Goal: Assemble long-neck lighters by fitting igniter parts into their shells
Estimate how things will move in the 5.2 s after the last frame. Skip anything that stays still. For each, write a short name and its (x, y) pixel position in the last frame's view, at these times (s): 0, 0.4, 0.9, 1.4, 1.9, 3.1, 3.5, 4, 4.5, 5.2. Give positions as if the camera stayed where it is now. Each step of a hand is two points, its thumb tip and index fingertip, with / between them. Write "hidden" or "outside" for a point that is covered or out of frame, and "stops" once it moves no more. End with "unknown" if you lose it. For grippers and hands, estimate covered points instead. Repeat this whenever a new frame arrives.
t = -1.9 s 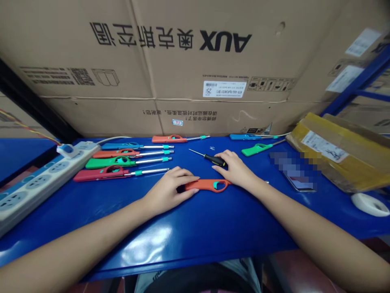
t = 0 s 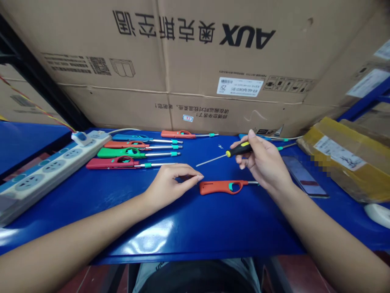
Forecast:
black and yellow screwdriver: (232, 152) (240, 159) (232, 162) (228, 164) (225, 161) (224, 165) (222, 164) (218, 166) (212, 164) (212, 165)
left hand: (203, 178)/(204, 179) (200, 181)/(202, 183) (200, 182)/(201, 185) (198, 183)/(198, 186) (198, 182)/(199, 184) (210, 199)/(211, 185) stops
right hand: (246, 132)/(241, 143) (241, 144)/(249, 140) (232, 153)/(241, 149) (223, 159)/(234, 154) (222, 163)/(229, 151) (220, 164)/(225, 158) (227, 168)/(216, 141) (216, 166)/(207, 150) (215, 165)/(199, 145) (218, 168)/(196, 150)

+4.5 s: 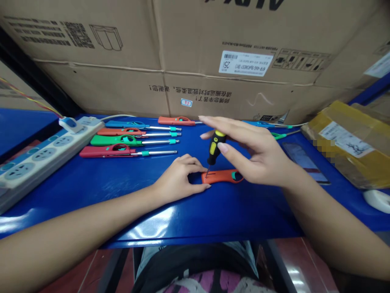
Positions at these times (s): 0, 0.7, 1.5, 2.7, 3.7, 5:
right hand: (217, 151)/(198, 129) (220, 155)/(196, 134) (215, 152)/(204, 143) (216, 152)/(203, 129) (221, 149)/(209, 126) (223, 148)/(206, 129)

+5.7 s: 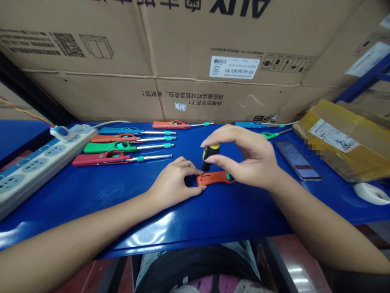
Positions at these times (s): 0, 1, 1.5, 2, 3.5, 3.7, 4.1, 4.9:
orange long-neck lighter: (221, 177) (202, 158) (204, 160) (202, 162) (210, 170) (201, 160) (214, 154) (262, 127)
black and yellow screwdriver: (207, 158) (218, 143) stops
left hand: (203, 186)/(204, 175) (191, 163)/(193, 165) (194, 168)/(195, 165) (196, 169)/(196, 170) (199, 175)/(202, 171) (197, 165)/(195, 166) (200, 166)/(201, 164) (229, 133)/(232, 129)
right hand: (209, 157)/(204, 148) (236, 157)/(231, 151) (227, 165)/(222, 167) (220, 165)/(220, 168) (211, 171)/(209, 174) (206, 169)/(200, 158) (216, 156)/(208, 150) (255, 132)/(254, 125)

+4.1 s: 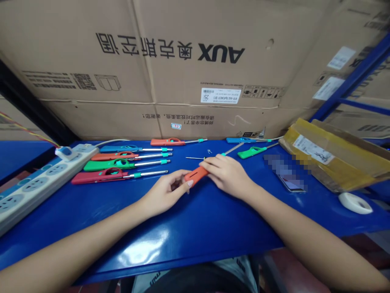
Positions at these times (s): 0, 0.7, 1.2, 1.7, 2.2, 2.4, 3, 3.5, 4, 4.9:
orange long-neck lighter: (201, 171) (249, 143) (248, 144) (247, 145) stops
blue lighter shell half: (239, 140) (239, 140) (240, 139) (240, 137) (227, 140) (214, 152) (197, 184) (194, 178) (190, 171) (190, 171)
igniter assembly with metal neck: hidden hidden hidden hidden hidden hidden (221, 186) (200, 189) (199, 190) (202, 182)
left hand: (193, 182)/(195, 179) (221, 149)/(223, 145) unknown
right hand: (208, 172)/(201, 165) (246, 147)/(244, 141) (245, 149)/(242, 145) (244, 148)/(244, 145) (248, 147)/(244, 139) (241, 153)/(238, 153) (228, 186)/(229, 185) (209, 175)/(205, 174) (207, 180)/(206, 182) (212, 189)/(213, 189)

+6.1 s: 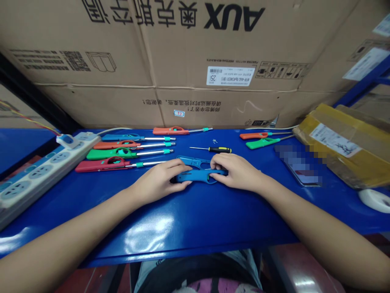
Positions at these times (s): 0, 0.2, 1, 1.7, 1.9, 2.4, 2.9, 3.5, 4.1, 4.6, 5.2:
blue lighter shell half: (200, 176) (200, 176) (202, 181) (200, 187) (200, 187) (200, 187) (200, 187) (200, 187) (200, 187) (203, 189) (205, 186)
left hand: (190, 181)/(195, 171) (189, 182)/(194, 171) (189, 188)/(193, 180) (186, 175)/(186, 171) (185, 173)/(183, 171) (183, 167)/(187, 164) (185, 179)/(184, 174) (180, 175)/(176, 173) (184, 168)/(188, 167) (189, 192)/(192, 174) (198, 196)/(195, 178)
right hand: (213, 175)/(215, 172) (211, 176)/(215, 171) (215, 185)/(213, 178) (227, 172)/(227, 171) (226, 171)/(227, 170) (225, 169)/(226, 168) (215, 178)/(220, 176) (217, 177)/(217, 174) (210, 174)/(213, 170) (208, 173)/(207, 168) (209, 173)/(209, 171)

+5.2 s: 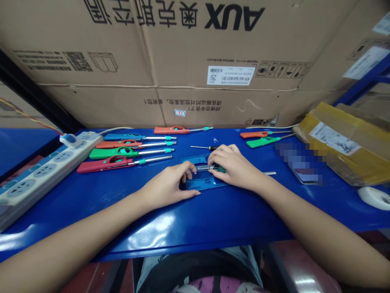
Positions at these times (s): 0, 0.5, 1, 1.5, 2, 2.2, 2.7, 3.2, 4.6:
igniter assembly with metal neck: (207, 168) (206, 182) (205, 182) (203, 183) (209, 179) (210, 177) (207, 176) (210, 178) (209, 181)
left hand: (199, 194)/(196, 176) (194, 194)/(196, 175) (193, 193)/(196, 176) (194, 192)/(198, 177) (196, 191)/(208, 185) (192, 188)/(205, 186) (188, 186)/(201, 186) (193, 190)/(206, 189) (192, 191)/(204, 187)
right hand: (209, 172)/(210, 169) (212, 185)/(210, 184) (208, 186)/(207, 184) (206, 188)/(206, 185) (212, 177)/(209, 170) (222, 162)/(219, 161) (213, 167)/(212, 164) (214, 169)/(215, 167) (213, 177)/(210, 180)

